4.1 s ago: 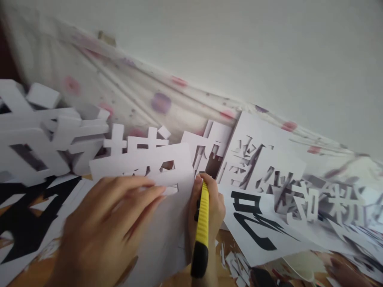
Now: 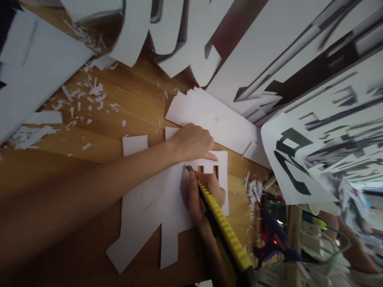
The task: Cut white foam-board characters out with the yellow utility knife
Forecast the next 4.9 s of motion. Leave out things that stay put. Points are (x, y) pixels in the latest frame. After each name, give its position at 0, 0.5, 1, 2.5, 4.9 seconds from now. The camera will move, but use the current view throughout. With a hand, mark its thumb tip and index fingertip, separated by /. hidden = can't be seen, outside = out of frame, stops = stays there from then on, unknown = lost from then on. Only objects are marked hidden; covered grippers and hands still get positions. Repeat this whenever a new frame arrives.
yellow utility knife: hidden hidden (227, 231) (225, 240) (227, 239)

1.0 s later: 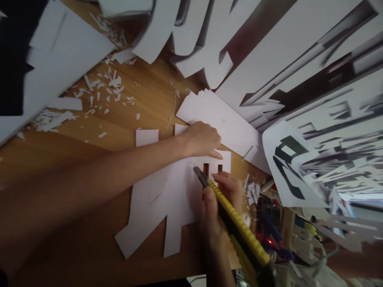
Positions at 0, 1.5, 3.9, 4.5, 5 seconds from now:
yellow utility knife: (233, 222) (232, 229) (236, 226) (230, 222) (216, 211)
right hand: (220, 190)/(220, 185) (244, 225)/(234, 242) (251, 233)/(236, 235) (243, 227)/(227, 234) (220, 210)/(215, 222)

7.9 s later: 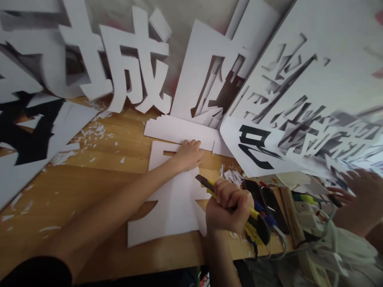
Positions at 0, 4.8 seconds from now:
white foam-board character with slots: (174, 194) (166, 196)
left hand: (203, 160)/(199, 156) (197, 153)/(193, 159)

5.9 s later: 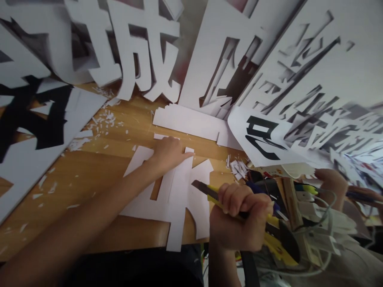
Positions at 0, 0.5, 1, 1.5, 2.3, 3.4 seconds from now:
yellow utility knife: (244, 210) (234, 194) (208, 181) (205, 181) (199, 190) (199, 204)
left hand: (191, 152)/(175, 152) (183, 145)/(178, 144) (186, 145)/(183, 145) (183, 144)/(183, 144) (189, 149)/(184, 152) (185, 147)/(184, 151)
right hand: (268, 198)/(246, 215) (254, 186)/(234, 200) (219, 177)/(208, 193) (216, 177)/(206, 193) (197, 187)/(196, 203) (198, 202)/(197, 219)

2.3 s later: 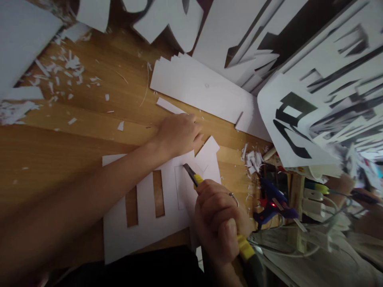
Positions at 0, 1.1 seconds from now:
yellow utility knife: (223, 217) (220, 238)
right hand: (224, 221)/(215, 233) (222, 243)/(213, 253)

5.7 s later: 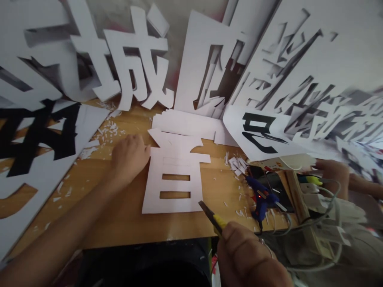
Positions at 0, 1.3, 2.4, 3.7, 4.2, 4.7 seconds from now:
yellow utility knife: (242, 251) (204, 165) (199, 171) (223, 173) (221, 168) (284, 165)
white foam-board character with slots: (177, 169) (173, 177) (174, 179) (174, 177) (181, 179) (210, 130)
left hand: (148, 141)/(143, 142) (199, 143)/(200, 140) (200, 143)/(200, 140) (201, 145)/(195, 137) (212, 121)/(198, 112) (150, 67)/(113, 60)
right hand: (250, 264)/(248, 283) (211, 159)/(204, 173) (201, 165)/(197, 178) (234, 163)/(227, 182) (196, 163)/(208, 169) (244, 142)/(245, 145)

